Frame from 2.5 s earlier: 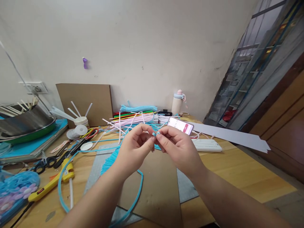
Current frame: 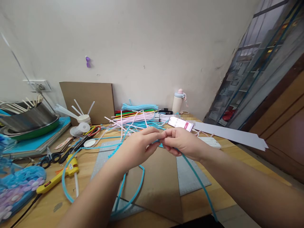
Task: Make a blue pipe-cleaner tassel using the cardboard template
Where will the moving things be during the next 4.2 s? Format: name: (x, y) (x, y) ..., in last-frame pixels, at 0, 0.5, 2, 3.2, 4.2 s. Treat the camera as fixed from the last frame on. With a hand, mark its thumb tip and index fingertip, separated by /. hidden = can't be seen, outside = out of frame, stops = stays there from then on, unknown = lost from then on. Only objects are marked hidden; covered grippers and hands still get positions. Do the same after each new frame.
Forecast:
long blue pipe-cleaner strand: (162, 139) (160, 143) (168, 151) (174, 157) (174, 157)
left hand: (157, 143)/(166, 137) (157, 141)/(156, 143) (162, 155)/(163, 157) (168, 157)/(173, 159) (166, 158)/(169, 161)
right hand: (159, 142)/(163, 143) (160, 139)/(164, 144) (170, 152)/(174, 163) (175, 158)/(179, 163) (176, 161)/(183, 167)

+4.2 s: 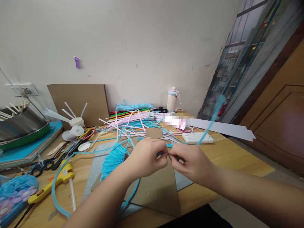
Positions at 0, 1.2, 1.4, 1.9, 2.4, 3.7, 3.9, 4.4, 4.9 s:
long blue pipe-cleaner strand: (169, 154) (170, 155) (168, 149) (160, 133) (143, 118) (146, 119) (146, 122) (150, 126) (150, 125)
left hand: (161, 156)/(164, 158) (163, 156)/(165, 159) (162, 155)/(162, 158) (131, 123)/(134, 117) (158, 142)/(171, 138) (140, 125)/(142, 125) (142, 124)/(142, 120) (148, 128)/(148, 126) (148, 130)/(148, 129)
right hand: (170, 158)/(178, 163) (169, 152)/(174, 158) (170, 156)/(176, 158) (164, 138)/(163, 143) (146, 123)/(145, 127) (154, 125)/(150, 127) (155, 131)/(148, 129) (153, 131)/(150, 134) (153, 127)/(152, 133)

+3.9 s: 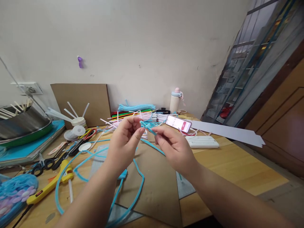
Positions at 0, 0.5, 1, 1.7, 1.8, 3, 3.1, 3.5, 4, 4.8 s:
long blue pipe-cleaner strand: (148, 126) (152, 130) (152, 130) (155, 132) (156, 130) (157, 141) (158, 143) (164, 147) (163, 155) (166, 159)
left hand: (144, 128)/(143, 124) (150, 133)/(150, 131) (150, 135)/(150, 134) (148, 139)/(157, 136) (148, 138)/(158, 132) (151, 144)/(155, 142) (153, 146)/(157, 145) (158, 151)/(161, 150) (156, 154)/(159, 159) (158, 160)/(161, 163)
right hand: (158, 136)/(150, 134) (155, 136)/(152, 139) (156, 132)/(154, 139) (156, 132)/(160, 140) (156, 134)/(160, 141) (157, 138)/(163, 144) (157, 138)/(163, 146) (165, 148)/(171, 151) (166, 155)/(173, 161) (173, 162)/(180, 169)

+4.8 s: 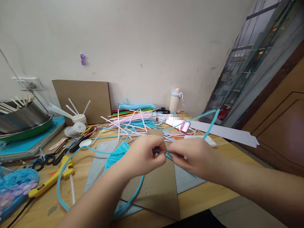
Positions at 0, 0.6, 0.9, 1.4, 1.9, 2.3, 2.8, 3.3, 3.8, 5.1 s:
long blue pipe-cleaner strand: (167, 153) (169, 151) (169, 154) (171, 156) (172, 156) (169, 155) (169, 156) (172, 132) (161, 145) (171, 158)
left hand: (159, 154)/(162, 157) (163, 150)/(167, 151) (163, 154)/(164, 157) (163, 156)/(165, 160) (163, 156)/(166, 162) (160, 156)/(163, 161) (162, 158)/(162, 163) (140, 123)/(145, 123) (188, 183)/(191, 179) (166, 161)/(160, 153)
right hand: (174, 156)/(180, 163) (172, 150)/(177, 156) (171, 154)/(181, 157) (173, 160)/(180, 166) (173, 158)/(179, 161) (172, 154)/(178, 161) (171, 161)/(179, 166) (193, 140)/(187, 139) (161, 145)/(158, 147) (195, 171)/(189, 172)

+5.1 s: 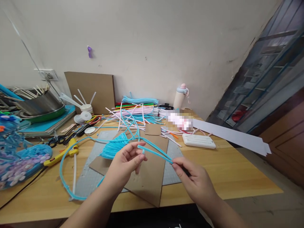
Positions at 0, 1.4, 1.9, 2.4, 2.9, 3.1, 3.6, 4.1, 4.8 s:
long blue pipe-cleaner strand: (154, 152) (139, 121) (142, 124) (144, 127) (143, 128) (143, 129) (147, 135) (147, 146) (149, 151)
left hand: (146, 154)/(145, 146) (139, 126)/(138, 125) (139, 132)/(144, 128) (140, 130)/(148, 123) (140, 129)/(141, 129) (139, 131)/(142, 127) (142, 136)/(142, 138) (139, 149)/(139, 153) (141, 148)/(144, 153)
right hand: (175, 167)/(170, 167) (143, 122)/(140, 127) (142, 122)/(146, 131) (146, 125)/(149, 132) (144, 129)/(148, 133) (144, 128)/(148, 132) (149, 135)/(151, 138) (150, 153)/(156, 159) (148, 149)/(153, 151)

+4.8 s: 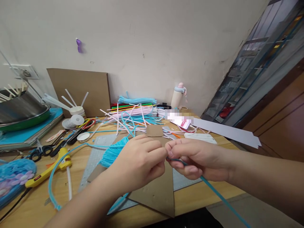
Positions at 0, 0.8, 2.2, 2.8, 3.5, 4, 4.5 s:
long blue pipe-cleaner strand: (169, 159) (168, 153) (169, 159) hidden hidden hidden outside
left hand: (159, 156)/(162, 162) (163, 153)/(165, 154) (161, 158)/(164, 162) (165, 165)/(167, 148) (98, 168)/(95, 158) (106, 156)/(106, 145) (71, 175)/(59, 167)

